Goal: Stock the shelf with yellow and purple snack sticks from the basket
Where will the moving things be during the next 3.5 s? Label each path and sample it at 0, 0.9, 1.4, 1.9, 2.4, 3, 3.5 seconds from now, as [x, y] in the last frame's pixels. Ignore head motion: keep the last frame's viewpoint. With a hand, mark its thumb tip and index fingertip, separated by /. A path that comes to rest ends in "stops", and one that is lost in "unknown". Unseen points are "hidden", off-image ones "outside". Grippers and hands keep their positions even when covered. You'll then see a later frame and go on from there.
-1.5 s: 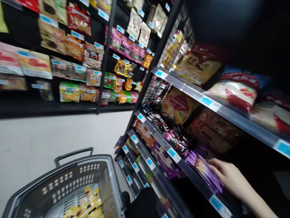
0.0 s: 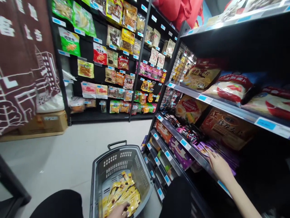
purple snack stick: [207, 151] [138, 204] [132, 206] [138, 195] [141, 186] stops
left hand: [131, 206]/[133, 202] [134, 199]/[130, 198] [135, 200]/[133, 200] [127, 190]/[127, 191] [126, 195]/[129, 187] [128, 185]/[127, 190] [126, 183]/[128, 187]
right hand: [206, 158]/[205, 159] [140, 204]/[137, 210] [132, 207]/[130, 213] [147, 195]/[144, 197] [157, 187]/[152, 184] [152, 180]/[153, 187] [155, 178]/[152, 180]

